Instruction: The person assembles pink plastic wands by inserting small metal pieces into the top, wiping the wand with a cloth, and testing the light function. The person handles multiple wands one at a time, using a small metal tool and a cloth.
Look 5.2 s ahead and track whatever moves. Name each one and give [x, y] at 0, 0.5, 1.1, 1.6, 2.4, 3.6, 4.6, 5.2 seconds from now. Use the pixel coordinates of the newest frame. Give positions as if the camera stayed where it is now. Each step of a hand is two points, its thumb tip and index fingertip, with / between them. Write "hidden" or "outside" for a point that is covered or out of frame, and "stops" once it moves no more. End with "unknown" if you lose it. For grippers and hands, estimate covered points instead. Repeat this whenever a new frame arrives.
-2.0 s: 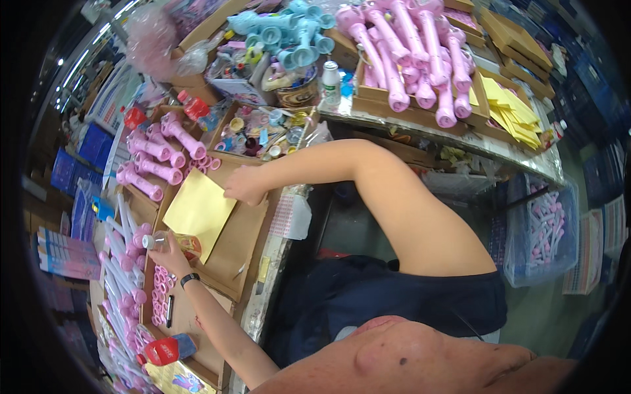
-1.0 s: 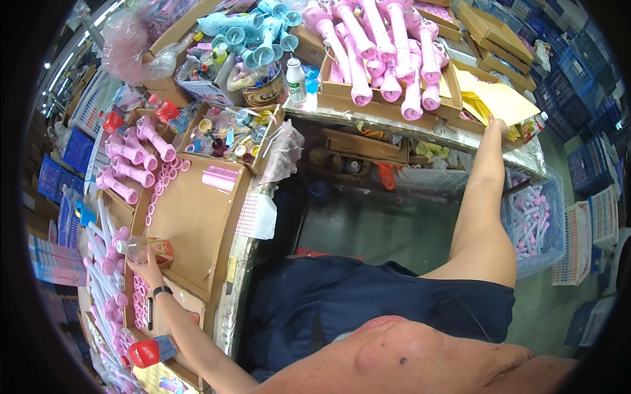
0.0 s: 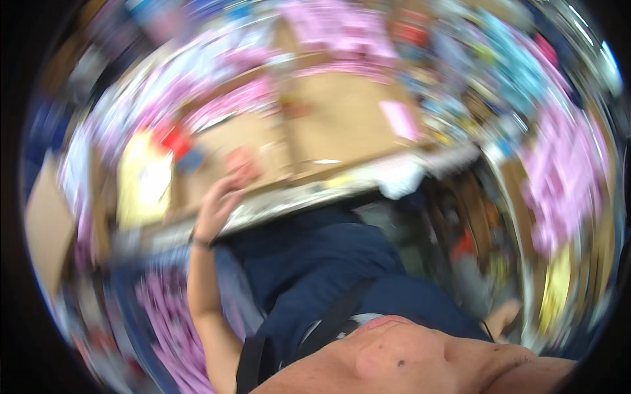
yellow printed label sheet: hidden [145, 179] [145, 182] [126, 198] [160, 237] [213, 210] [222, 214] [274, 255]
left hand: [236, 192]/[236, 179] [151, 197]/[132, 199] [129, 202]/[122, 204] [99, 191]/[101, 193] [190, 315]/[188, 310] [254, 243]/[227, 213] [235, 243]/[222, 233] [180, 286]/[174, 275]
right hand: [515, 292]/[510, 295] [395, 221]/[402, 222] [391, 220]/[396, 220] [382, 225]/[386, 223] [217, 227]/[205, 195] [250, 231]/[231, 211] [269, 218]/[263, 206] [341, 169]/[341, 165]

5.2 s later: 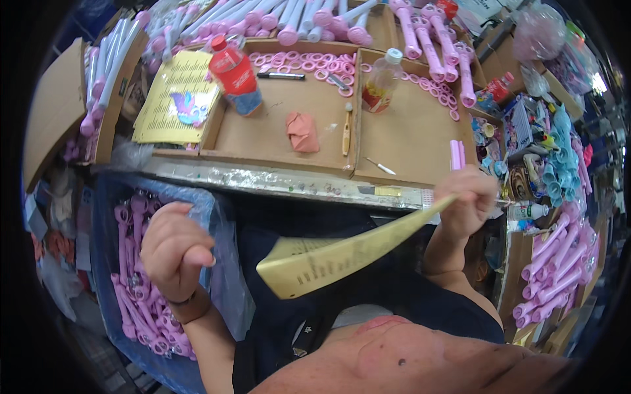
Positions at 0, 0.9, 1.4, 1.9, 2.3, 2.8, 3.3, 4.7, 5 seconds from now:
clear bottle with white cap: [382, 82] [382, 82] [379, 71] [408, 82] [442, 103] stops
yellow printed label sheet: [345, 254] [454, 165] [421, 125] [396, 139] stops
pink wand with silver crown: hidden hidden hidden hidden hidden hidden hidden [155, 275] [153, 211]
left hand: [232, 267]/[211, 242] [348, 132]/[337, 127] [388, 80]/[363, 53] [416, 99]/[396, 62] [404, 133]/[401, 105] [399, 157]/[394, 125] [206, 228]/[201, 220] [179, 309]/[177, 306] [227, 280]/[206, 253]
right hand: [456, 203]/[451, 197] [513, 155]/[511, 153] [455, 97]/[457, 96] [421, 105]/[434, 87] [432, 115]/[441, 92] [426, 109]/[445, 100] [449, 126]/[461, 112] [311, 96]/[316, 92] [309, 112]/[310, 106]

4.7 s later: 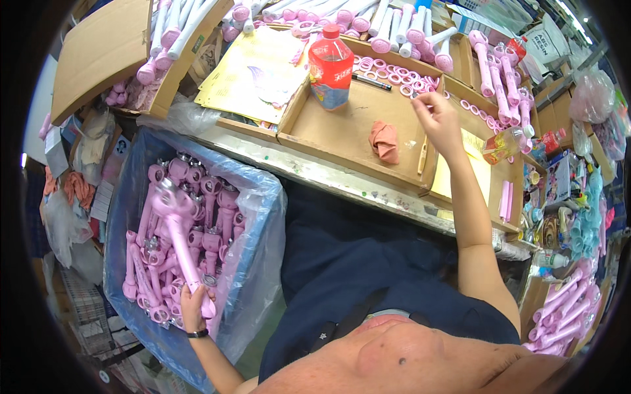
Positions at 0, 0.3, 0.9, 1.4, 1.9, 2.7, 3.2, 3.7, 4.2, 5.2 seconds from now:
pink wand with silver crown: [183, 246] [215, 182] [375, 175] [382, 183] [397, 153] [404, 185] [408, 153] [320, 184] [335, 203] [313, 191]
salmon-pink cloth: [385, 142] [390, 138] [414, 107] [387, 146] [381, 189] [402, 174] [393, 180] [365, 252] [380, 235] [392, 245]
left hand: [201, 286]/[199, 283] [281, 272]/[263, 240] [380, 236]/[376, 222] [392, 241]/[383, 216] [387, 239]/[373, 209] [394, 251]/[398, 228] [342, 215]/[363, 200] [283, 179]/[313, 145] [270, 189]/[317, 159] [289, 184]/[290, 163]
right hand: [406, 110]/[409, 108] [397, 124]/[397, 118] [421, 94]/[422, 86] [404, 152]/[409, 140] [378, 176]/[379, 166] [404, 159]/[403, 140] [400, 177]/[391, 155] [364, 258]/[363, 229] [377, 223]/[347, 240] [384, 238]/[365, 215]

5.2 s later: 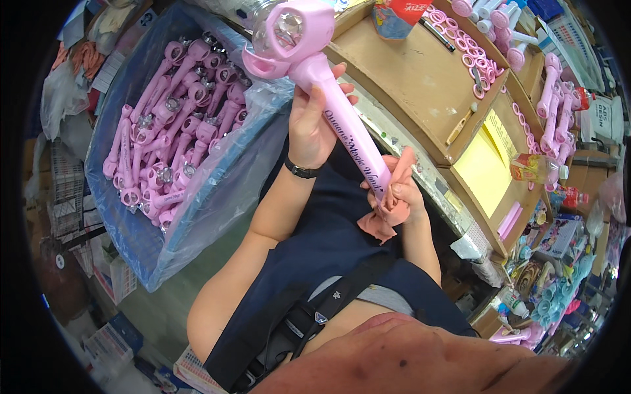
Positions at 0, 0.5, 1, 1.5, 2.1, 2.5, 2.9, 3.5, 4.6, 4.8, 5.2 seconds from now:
pink wand with silver crown: [334, 106] [298, 110] [300, 107] [307, 104] [379, 158] [388, 156] [378, 158] [376, 164] [382, 179] [383, 167] [384, 174]
salmon-pink cloth: [390, 202] [391, 180] [391, 185] [404, 198] [472, 121] [471, 136] [449, 151] [475, 151] [463, 162] [457, 161] [469, 151]
left hand: [312, 86]/[322, 68] [276, 105]/[310, 80] [257, 109]/[317, 69] [277, 51]/[308, 62] [388, 175]/[388, 128] [390, 182]/[388, 135] [394, 140]/[398, 127] [375, 129]/[407, 138] [398, 166]/[413, 150] [412, 174]/[405, 124] [390, 143]/[414, 150]
right hand: [386, 190]/[376, 158] [402, 159]/[381, 156] [399, 168]/[377, 167] [412, 171]/[378, 176] [469, 116]/[457, 95] [465, 118]/[475, 95] [437, 126]/[471, 111] [513, 154]/[503, 129] [457, 141]/[466, 117] [457, 143]/[460, 117] [461, 139]/[466, 112]

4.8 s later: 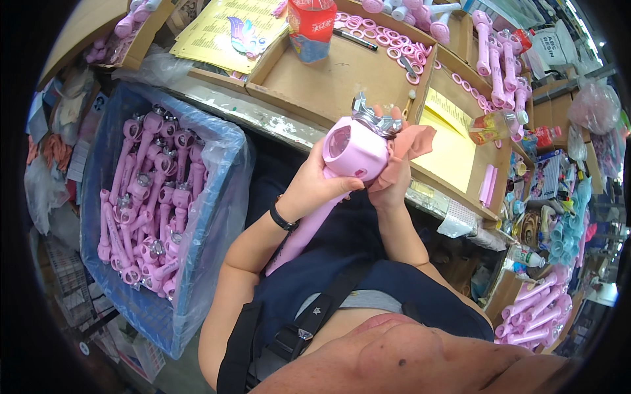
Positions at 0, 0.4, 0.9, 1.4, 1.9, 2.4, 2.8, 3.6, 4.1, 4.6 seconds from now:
pink wand with silver crown: [335, 184] [336, 190] [335, 187] [334, 184] [344, 193] [362, 202] [342, 196] [279, 182] [290, 180] [301, 182]
salmon-pink cloth: [404, 153] [412, 139] [390, 134] [388, 147] [398, 190] [367, 127] [359, 137] [343, 158] [343, 150] [358, 157]
left hand: [360, 181]/[345, 138] [328, 162]/[360, 158] [362, 194]/[318, 135] [356, 191]/[313, 130] [356, 189]/[342, 134] [378, 224]/[352, 145] [343, 201]/[343, 150] [230, 159]/[301, 132] [240, 159]/[309, 146] [255, 154]/[327, 148]
right hand: [395, 137]/[395, 110] [397, 132]/[398, 103] [372, 143]/[388, 108] [400, 127]/[395, 105] [377, 189]/[413, 145] [385, 122]/[351, 121] [373, 129]/[357, 124] [339, 141]/[343, 138] [331, 152]/[340, 142] [380, 143]/[353, 148]

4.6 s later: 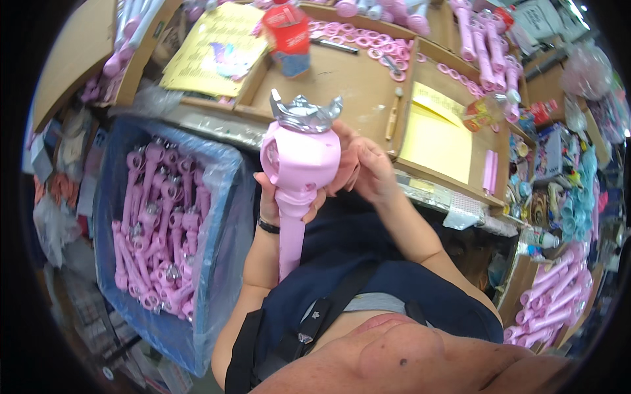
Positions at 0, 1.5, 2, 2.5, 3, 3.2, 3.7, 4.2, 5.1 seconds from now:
pink wand with silver crown: [296, 195] [304, 184] [306, 181] [326, 182] [324, 185] [321, 185] [325, 188] [319, 185] [330, 186]
salmon-pink cloth: [347, 164] [483, 148] [488, 150] [371, 155] [357, 157] [364, 160] [395, 149] [384, 166] [399, 176]
left hand: [248, 174]/[318, 159] [284, 149]/[356, 164] [284, 153]/[330, 142] [345, 184]/[322, 138] [344, 180]/[318, 139] [340, 178]/[317, 138] [339, 180]/[326, 144] [328, 177]/[317, 145] [345, 183]/[329, 147]
right hand: [366, 147]/[341, 155] [529, 101]/[537, 100] [532, 136]/[535, 125] [360, 161]/[363, 142] [348, 172]/[343, 149] [355, 175]/[349, 155] [415, 131]/[402, 123] [396, 146]/[383, 142] [418, 156]/[414, 161]

